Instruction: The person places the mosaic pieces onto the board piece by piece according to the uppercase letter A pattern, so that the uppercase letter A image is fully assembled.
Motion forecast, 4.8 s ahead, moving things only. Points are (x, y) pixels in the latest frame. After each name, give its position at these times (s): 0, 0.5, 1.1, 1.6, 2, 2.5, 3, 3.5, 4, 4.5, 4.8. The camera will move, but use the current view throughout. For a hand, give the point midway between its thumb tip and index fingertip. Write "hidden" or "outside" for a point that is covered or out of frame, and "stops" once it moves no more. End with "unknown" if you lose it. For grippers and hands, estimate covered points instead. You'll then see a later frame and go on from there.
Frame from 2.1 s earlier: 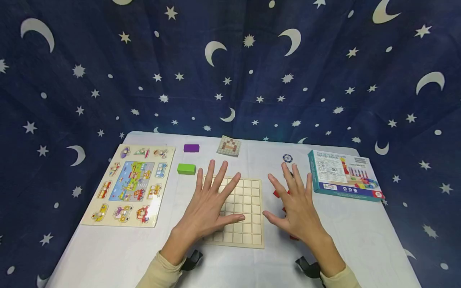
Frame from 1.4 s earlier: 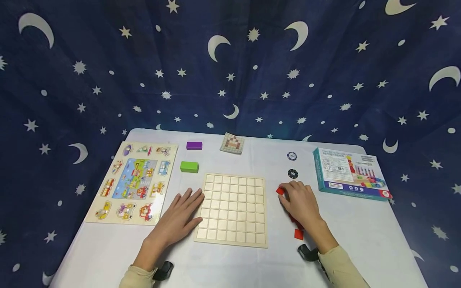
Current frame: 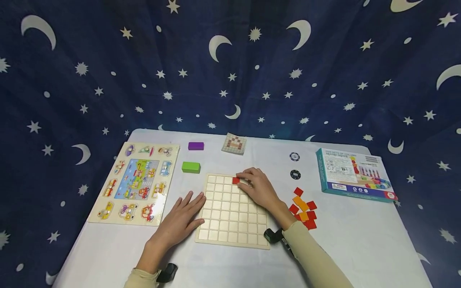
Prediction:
red square mosaic tile: (298, 192) (298, 192) (301, 190) (266, 186) (245, 188) stops
red square mosaic tile: (294, 209) (294, 209) (294, 209) (294, 209) (294, 209) (294, 209) (294, 208) (294, 208) (289, 204) (256, 197) (253, 199)
right hand: (239, 181) (293, 185) (302, 190) (265, 186) (243, 190) (243, 191) (270, 193) (290, 209) (289, 205) (255, 199) (251, 200)

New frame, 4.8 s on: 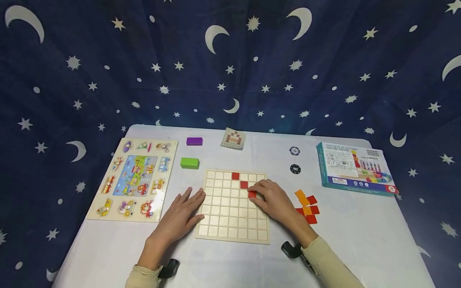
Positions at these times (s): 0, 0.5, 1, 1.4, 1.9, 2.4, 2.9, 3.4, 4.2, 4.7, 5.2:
red square mosaic tile: (312, 200) (312, 200) (312, 200) (312, 199) (315, 197) (285, 199) (252, 202) stops
red square mosaic tile: (315, 210) (315, 210) (315, 210) (315, 210) (315, 210) (315, 210) (315, 210) (315, 210) (315, 210) (317, 208) (269, 208)
right hand: (251, 196) (256, 196) (297, 197) (318, 201) (319, 200) (287, 201) (254, 204) (255, 205) (319, 212) (320, 212) (273, 209)

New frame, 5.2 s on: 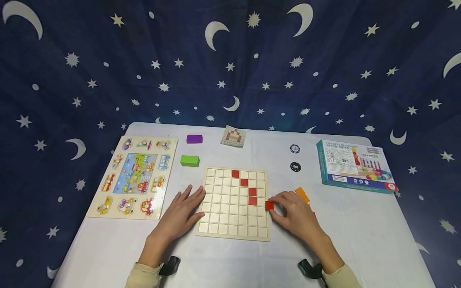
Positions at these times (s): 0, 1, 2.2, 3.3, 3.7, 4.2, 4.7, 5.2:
red square mosaic tile: (269, 206) (253, 210) stops
red square mosaic tile: hidden hidden (298, 209) (227, 180) stops
right hand: (273, 207) (282, 209) (296, 210) (225, 181) (237, 182) (305, 202) (316, 218) (312, 218)

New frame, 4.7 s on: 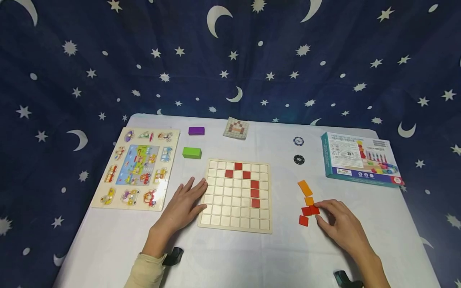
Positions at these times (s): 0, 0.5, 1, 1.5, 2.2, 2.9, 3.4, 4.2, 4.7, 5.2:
red square mosaic tile: (315, 210) (315, 211) (274, 192) (224, 184) (219, 182) stops
red square mosaic tile: (306, 211) (306, 211) (306, 211) (306, 211) (306, 211) (307, 212) (307, 212) (274, 197) (224, 191) (217, 192)
right hand: (319, 212) (315, 212) (273, 195) (223, 186) (225, 185) (298, 213) (308, 214) (276, 199) (225, 192) (216, 192)

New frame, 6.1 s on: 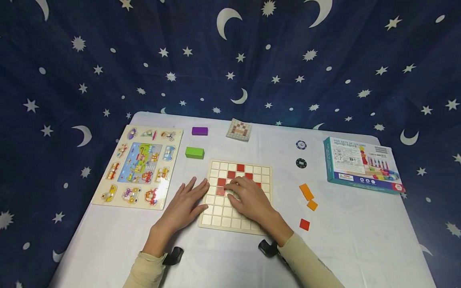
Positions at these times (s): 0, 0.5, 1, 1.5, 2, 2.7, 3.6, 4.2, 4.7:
red square mosaic tile: (305, 225) (305, 225) (305, 225) (286, 214) (233, 204) (219, 201) stops
right hand: (229, 193) (282, 206) (302, 224) (283, 214) (231, 203) (215, 202) (225, 201) (303, 189) (298, 188)

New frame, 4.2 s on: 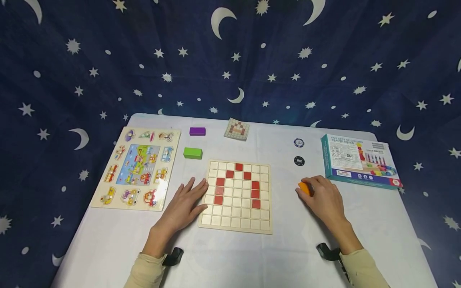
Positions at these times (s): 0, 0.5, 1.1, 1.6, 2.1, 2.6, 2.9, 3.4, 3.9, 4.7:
orange square mosaic tile: (303, 186) (294, 185) (246, 192) (228, 194) stops
orange square mosaic tile: (307, 193) (307, 193) (307, 193) (307, 193) (307, 193) (307, 195) (307, 196) (287, 190) (245, 194) (237, 192)
right hand: (302, 186) (296, 186) (247, 193) (229, 196) (237, 196) (295, 192) (309, 195) (288, 192) (245, 196) (248, 192)

